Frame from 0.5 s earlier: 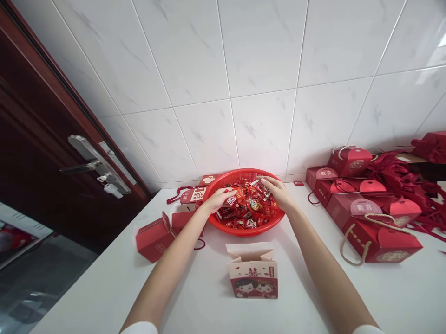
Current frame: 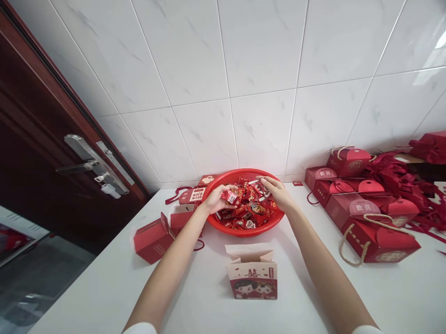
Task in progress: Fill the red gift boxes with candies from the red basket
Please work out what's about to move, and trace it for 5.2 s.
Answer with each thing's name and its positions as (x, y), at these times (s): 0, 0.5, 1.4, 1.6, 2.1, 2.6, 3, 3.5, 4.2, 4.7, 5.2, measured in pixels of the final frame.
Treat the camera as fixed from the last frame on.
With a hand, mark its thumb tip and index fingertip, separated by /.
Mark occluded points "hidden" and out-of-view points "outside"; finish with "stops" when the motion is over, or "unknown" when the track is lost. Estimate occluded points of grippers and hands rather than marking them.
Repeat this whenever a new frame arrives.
gift box with cartoon couple print: (252, 276) (252, 276) (252, 276) (252, 276) (252, 276) (255, 278) (253, 280) (252, 282) (252, 282) (252, 281) (258, 297)
handful of red wrapped candies: (262, 186) (261, 189) (267, 218) (273, 218) (273, 229) (267, 230) (260, 233) (262, 238) (259, 238) (261, 228) (254, 299)
red and white candy packet: (229, 196) (230, 195) (242, 228) (248, 225) (256, 245) hidden hidden hidden hidden hidden hidden
left hand: (230, 190)/(239, 187) (235, 198)/(238, 183) (250, 236)/(243, 196) (244, 244)/(244, 214) (247, 258)/(251, 250) (244, 274)/(251, 242) (243, 278)/(248, 252) (243, 277)/(240, 261) (242, 277)/(239, 254) (243, 279)/(250, 241) (245, 313)/(260, 264)
right hand: (259, 179)/(255, 179) (260, 177)/(255, 177) (249, 221)/(251, 202) (254, 226)/(258, 204) (258, 242)/(253, 219) (253, 242)/(245, 218) (245, 244)/(245, 239) (250, 243)/(254, 239) (261, 245)/(257, 245) (256, 238)/(258, 234) (264, 265)/(260, 259)

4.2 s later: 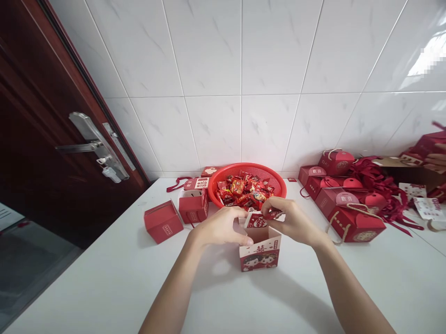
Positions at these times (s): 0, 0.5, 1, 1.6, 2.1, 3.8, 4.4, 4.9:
gift box with cartoon couple print: (259, 250) (260, 248) (266, 258) (261, 243) (258, 235) (397, 236) (412, 242) hidden
handful of red wrapped candies: (265, 216) (269, 206) (263, 259) hidden hidden hidden hidden hidden
left hand: (253, 245)/(248, 229) (254, 245)/(257, 219) (256, 269)/(266, 235) (245, 230)/(259, 207) (243, 219)/(243, 221) unknown
right hand: (269, 219)/(266, 218) (268, 210)/(269, 208) (277, 227)/(271, 225) (272, 229)/(263, 202) (267, 215)/(278, 226) (394, 206)/(397, 201) (279, 205)/(275, 206) (263, 204)/(259, 207)

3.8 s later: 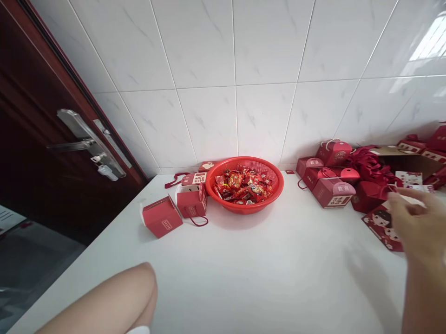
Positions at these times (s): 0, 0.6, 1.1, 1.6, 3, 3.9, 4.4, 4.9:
gift box with cartoon couple print: (390, 223) (404, 228) hidden hidden hidden hidden hidden hidden
red gift box with white interior: (161, 216) (161, 216) (161, 216) (173, 232) (242, 239) (249, 237) stops
right hand: (388, 194)/(392, 190) (275, 197)/(272, 198) (258, 196)/(255, 200) (254, 206)/(249, 208) (249, 241)/(265, 236) (270, 217)/(266, 200) (260, 185)/(259, 186) (266, 183)/(264, 183)

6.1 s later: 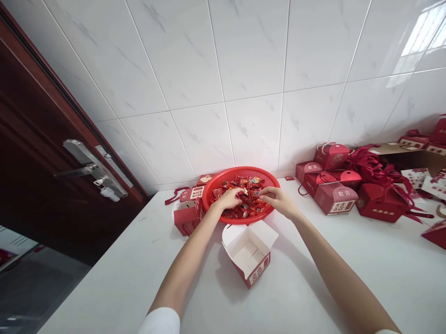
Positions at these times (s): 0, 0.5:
left hand: (241, 202)/(247, 193) (246, 223)/(254, 216)

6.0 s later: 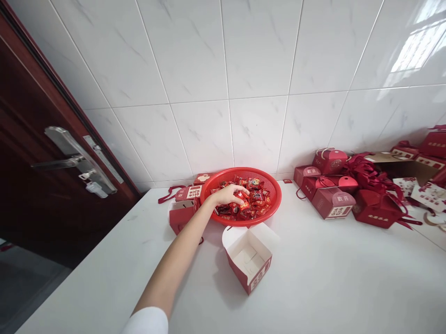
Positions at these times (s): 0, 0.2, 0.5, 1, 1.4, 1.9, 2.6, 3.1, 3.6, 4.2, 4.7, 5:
bunch of small red and white candies: hidden hidden hidden hidden (250, 190) (251, 189) (253, 187) (255, 186) (253, 186) (254, 185) stops
left hand: (245, 204)/(249, 196) (246, 203)/(250, 193) (243, 195)/(245, 185) (246, 192)/(249, 190) (247, 190)/(248, 191) (249, 190)/(240, 199) (241, 218)/(245, 205) (247, 191)/(241, 199) (240, 198)/(237, 202) (238, 198)/(243, 188) (235, 204)/(239, 211) (245, 213)/(248, 206)

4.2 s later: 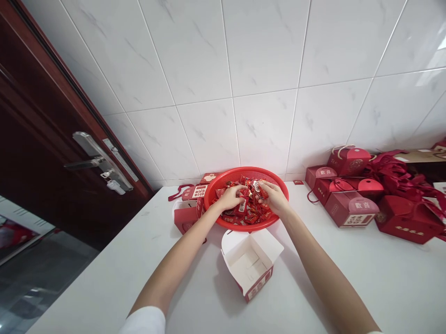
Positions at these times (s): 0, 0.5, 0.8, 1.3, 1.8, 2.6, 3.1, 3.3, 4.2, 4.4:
bunch of small red and white candies: (259, 187) (260, 187) (260, 185) (265, 183) (267, 183) (265, 183) (256, 185) stops
small red wrapped candy: hidden hidden hidden hidden hidden (242, 194) (245, 183) (245, 184) (246, 190) (249, 189)
left hand: (242, 200)/(249, 189) (240, 206)/(244, 213) (249, 215)/(253, 208) (258, 224)/(269, 210) (251, 206)/(259, 201) (249, 199)/(246, 196) (254, 184)/(249, 189) (252, 182)/(243, 188) (256, 188)/(252, 191) (252, 181)/(253, 189)
right hand: (256, 182)/(256, 185) (257, 188)/(259, 182) (255, 186)/(261, 181) (260, 182)/(266, 179) (264, 182)/(269, 178) (262, 182)/(266, 181) (253, 186)/(256, 185) (252, 187)/(253, 186) (253, 186)/(256, 190) (256, 183)/(258, 187)

